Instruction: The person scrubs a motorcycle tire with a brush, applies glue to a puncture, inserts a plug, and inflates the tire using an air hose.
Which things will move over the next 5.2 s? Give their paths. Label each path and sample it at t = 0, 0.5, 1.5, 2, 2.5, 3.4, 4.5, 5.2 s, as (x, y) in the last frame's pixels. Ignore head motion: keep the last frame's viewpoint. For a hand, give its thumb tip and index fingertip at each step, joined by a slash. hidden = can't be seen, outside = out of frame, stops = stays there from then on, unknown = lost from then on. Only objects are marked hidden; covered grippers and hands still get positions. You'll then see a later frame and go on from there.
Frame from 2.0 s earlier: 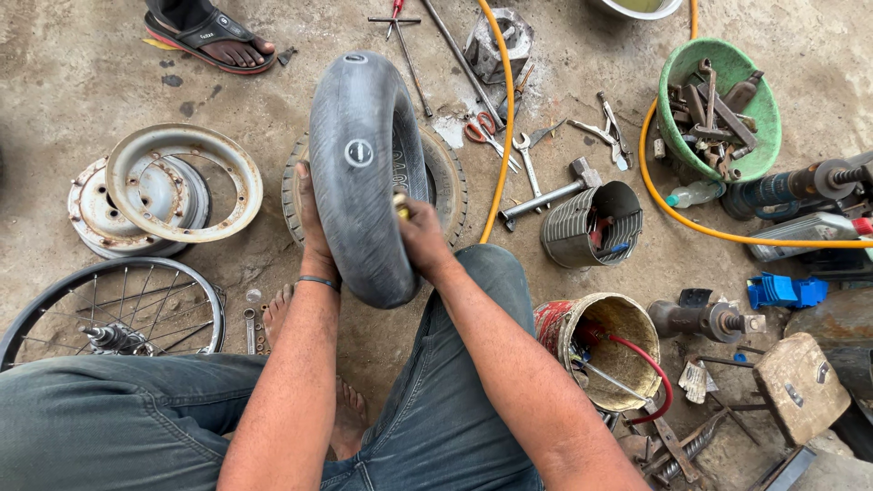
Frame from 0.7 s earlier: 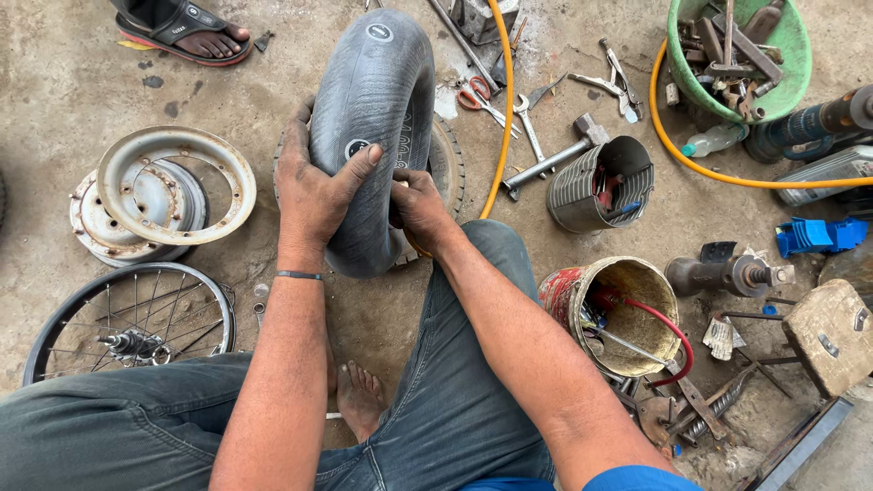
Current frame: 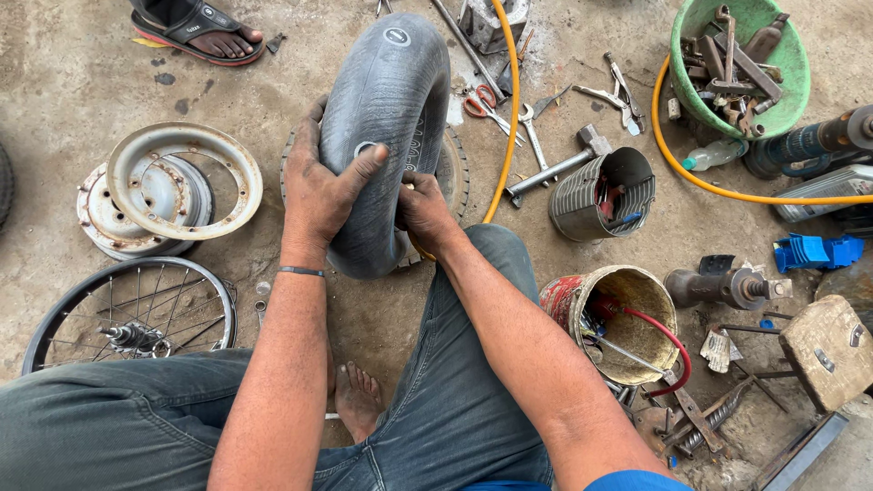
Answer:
grey rubber inner tube: (381, 143) (383, 144) (381, 144) (381, 143) (399, 133) (398, 143) (395, 155) (398, 164)
left hand: (386, 150)/(326, 101) (350, 126)/(322, 103) (343, 125)/(321, 104) (333, 115)/(318, 105) (374, 161)/(347, 104) (382, 184)/(348, 97) (359, 176)/(328, 87) (358, 171)/(356, 95)
right hand: (383, 178)/(376, 187) (383, 179)/(376, 186) (383, 176)/(375, 184) (391, 177)/(383, 188) (374, 232)/(399, 176) (371, 231)/(404, 173) (338, 232)/(399, 176) (338, 230)/(402, 175)

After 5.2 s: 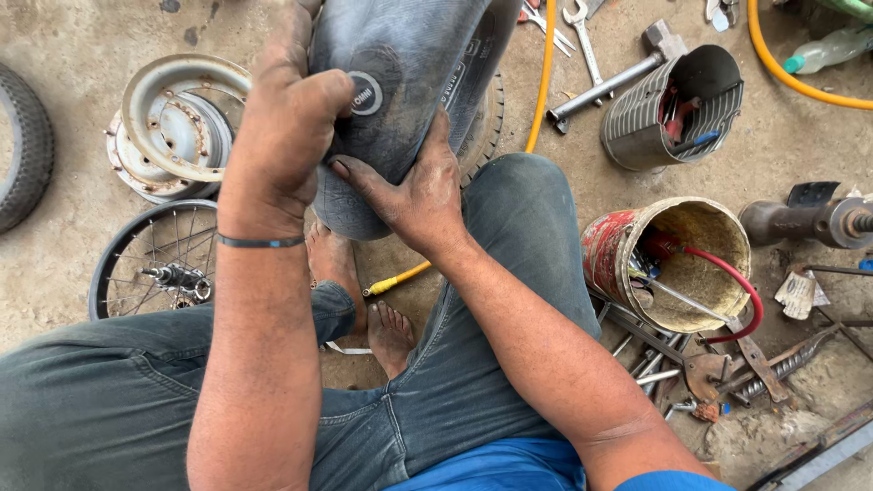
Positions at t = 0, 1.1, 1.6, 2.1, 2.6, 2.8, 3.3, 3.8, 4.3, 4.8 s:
grey rubber inner tube: (402, 82) (402, 79) (406, 78) (403, 72) (398, 55) (398, 64) (396, 66) (464, 105) stops
left hand: (349, 92)/outside (336, 92)/outside (348, 103)/outside (359, 99)/outside (335, 94)/outside (335, 104)/outside (326, 115)/outside (471, 159)/(421, 48) (510, 157)/(445, 49) (533, 155)/(460, 51)
right hand: (339, 166)/(413, 97) (337, 169)/(413, 105) (339, 168)/(413, 100) (340, 164)/(414, 95) (327, 174)/(393, 103) (330, 176)/(392, 107) (338, 178)/(398, 110) (517, 162)/(552, 112) (556, 110)/(563, 98) (568, 113)/(576, 102)

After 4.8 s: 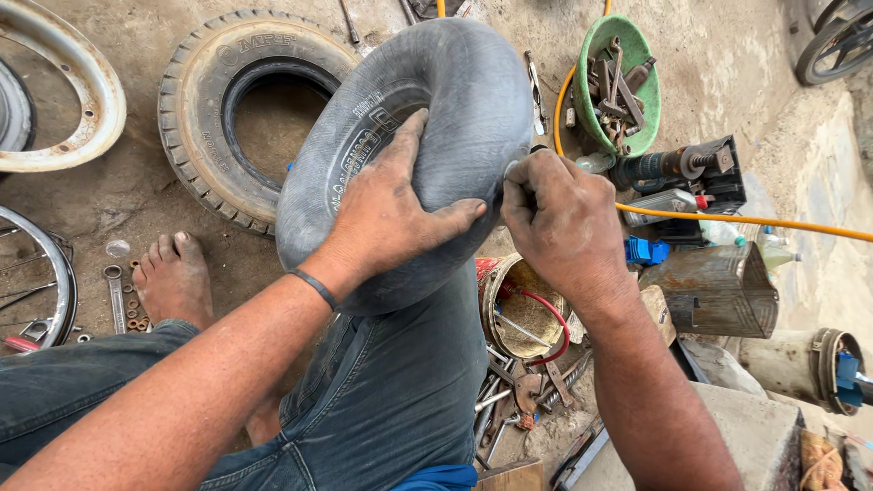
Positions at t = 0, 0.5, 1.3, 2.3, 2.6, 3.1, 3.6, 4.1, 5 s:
left hand: (474, 211)/(412, 109) (472, 210)/(411, 109) (481, 208)/(419, 111) (466, 202)/(412, 108) (465, 201)/(416, 109) (457, 185)/(408, 95) (453, 186)/(404, 97) (430, 178)/(398, 94) (449, 182)/(412, 94)
right hand: (507, 184)/(520, 179) (524, 173)/(532, 172) (525, 181)/(535, 170) (537, 181)/(542, 174) (522, 180)/(530, 168) (515, 165)/(522, 156) (515, 164)/(522, 152) (491, 151)/(496, 144) (500, 174)/(516, 175)

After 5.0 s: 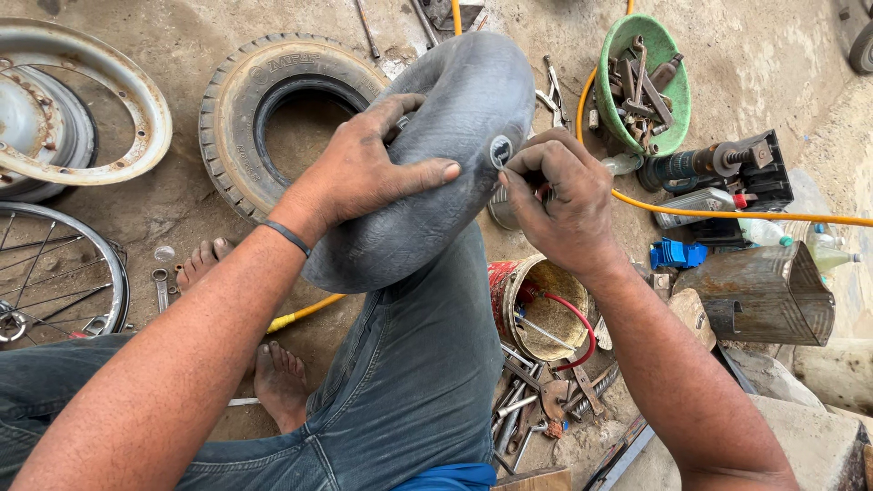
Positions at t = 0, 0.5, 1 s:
grey rubber inner tube: (430, 157) (418, 148) (401, 138)
left hand: (454, 180)/(421, 99) (440, 163)/(399, 88) (409, 133)/(374, 74)
right hand: (505, 171)/(519, 171) (591, 133)/(594, 131) (517, 198)/(528, 190)

